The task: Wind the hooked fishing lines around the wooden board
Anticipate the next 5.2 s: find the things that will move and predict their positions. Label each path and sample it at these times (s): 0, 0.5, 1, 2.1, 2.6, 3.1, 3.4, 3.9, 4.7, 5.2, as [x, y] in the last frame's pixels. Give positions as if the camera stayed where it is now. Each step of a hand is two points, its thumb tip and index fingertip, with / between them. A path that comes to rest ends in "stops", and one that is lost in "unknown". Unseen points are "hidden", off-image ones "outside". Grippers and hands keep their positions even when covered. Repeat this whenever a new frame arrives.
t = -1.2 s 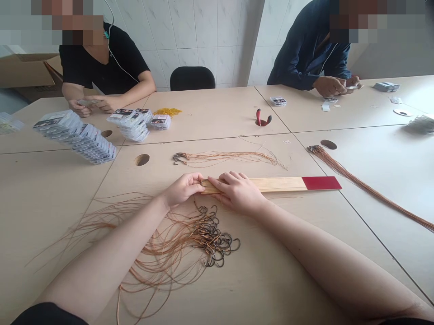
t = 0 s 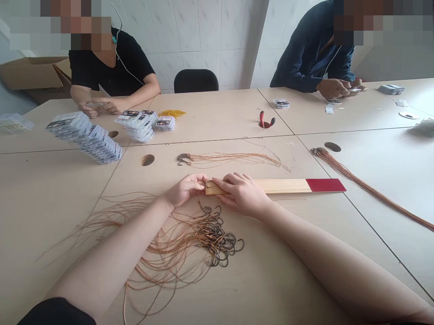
left hand: [206, 188]/[211, 185] [209, 185]/[211, 186] [208, 189]/[212, 185] [210, 190]/[213, 186] [210, 186]/[211, 184] [211, 192]/[214, 184] [209, 184]/[214, 181] [201, 179]/[204, 174] [197, 175]/[193, 165] [205, 178]/[203, 181]

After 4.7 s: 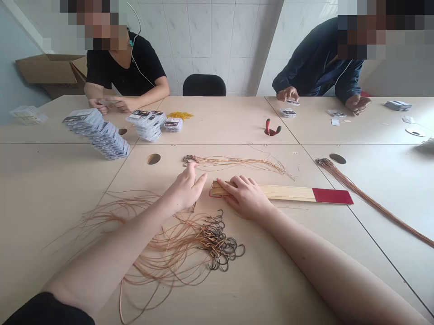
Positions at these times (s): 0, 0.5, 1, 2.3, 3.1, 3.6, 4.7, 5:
left hand: [203, 176]/[200, 166] [210, 180]/[208, 183] [210, 188]/[209, 193] [209, 192]/[212, 189] [209, 192]/[211, 191] stops
right hand: [227, 196]/[219, 179] [227, 196]/[219, 179] [227, 197]/[217, 182] [225, 198]/[218, 188] [226, 198]/[221, 196] stops

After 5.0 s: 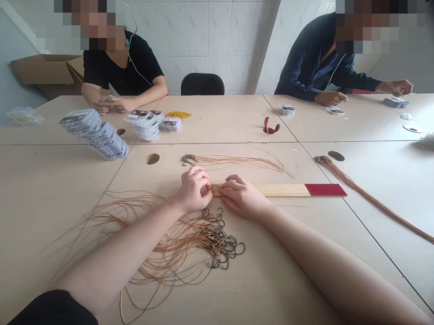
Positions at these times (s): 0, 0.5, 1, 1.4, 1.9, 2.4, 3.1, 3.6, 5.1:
orange fishing line with hook: [218, 188] [228, 177] [229, 160] [230, 160] [231, 161] [230, 161] [231, 161] [230, 161] hidden
left hand: [210, 191]/[210, 193] [200, 177]/[200, 178] [181, 160]/[179, 163] [181, 162]/[179, 164] [183, 163]/[181, 165] [182, 163]/[180, 165] [181, 167]/[184, 164] [185, 165]/[184, 164] [197, 173]/[199, 173]
right hand: [226, 197]/[220, 195] [236, 181]/[229, 181] [274, 159]/[270, 161] [280, 159]/[277, 160] [279, 163]/[278, 165] [278, 164]/[277, 166] [277, 164]/[275, 162] [277, 164]/[275, 161] [222, 223]/[225, 226]

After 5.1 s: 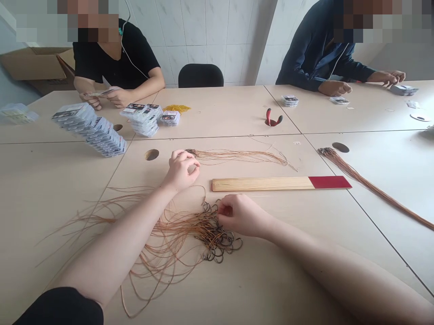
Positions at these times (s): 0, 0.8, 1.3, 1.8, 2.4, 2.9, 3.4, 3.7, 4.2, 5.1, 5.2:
orange fishing line with hook: hidden hidden hidden [184, 222] [185, 223] [190, 220] [190, 219] [194, 213] [199, 200] [277, 162] [307, 167]
left hand: [198, 168]/[200, 168] [198, 168]/[200, 168] [207, 196]/[209, 203] [209, 210]/[209, 216] [211, 222]/[209, 225] [214, 222]/[216, 226] [221, 220]/[220, 223] [225, 207]/[226, 207] [225, 191]/[225, 196] [218, 195]/[219, 177] [217, 194]/[218, 179]
right hand: [225, 217]/[227, 221] [216, 216]/[214, 219] [220, 214]/[214, 217] [219, 218]/[224, 210] [220, 211]/[222, 205] [224, 197]/[224, 196] [224, 199]/[222, 198] [230, 197]/[225, 192] [229, 190]/[227, 188] [347, 133]/[356, 104] [290, 152]/[282, 141]

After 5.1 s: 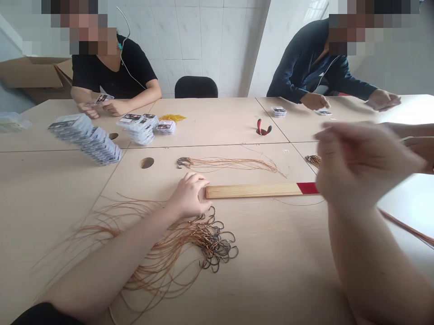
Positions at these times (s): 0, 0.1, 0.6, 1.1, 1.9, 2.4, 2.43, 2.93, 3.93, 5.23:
orange fishing line with hook: [264, 172] [288, 176] [245, 192] [242, 194] [242, 195] [242, 195] [242, 195] [243, 192] [258, 189] [261, 187]
left hand: [212, 203]/[213, 185] [211, 202]/[212, 187] [217, 196]/[216, 183] [216, 203]/[222, 187] [219, 206]/[224, 191] [219, 204]/[224, 191] [219, 203]/[224, 191] [216, 200]/[221, 189] [211, 193]/[215, 184] [212, 194]/[216, 185]
right hand: [319, 148]/[323, 124] [274, 163]/[266, 154] [231, 187]/[223, 187] [225, 190]/[218, 190] [227, 189]/[221, 189] [226, 191]/[219, 191] [226, 191]/[219, 191] [231, 189]/[225, 188] unknown

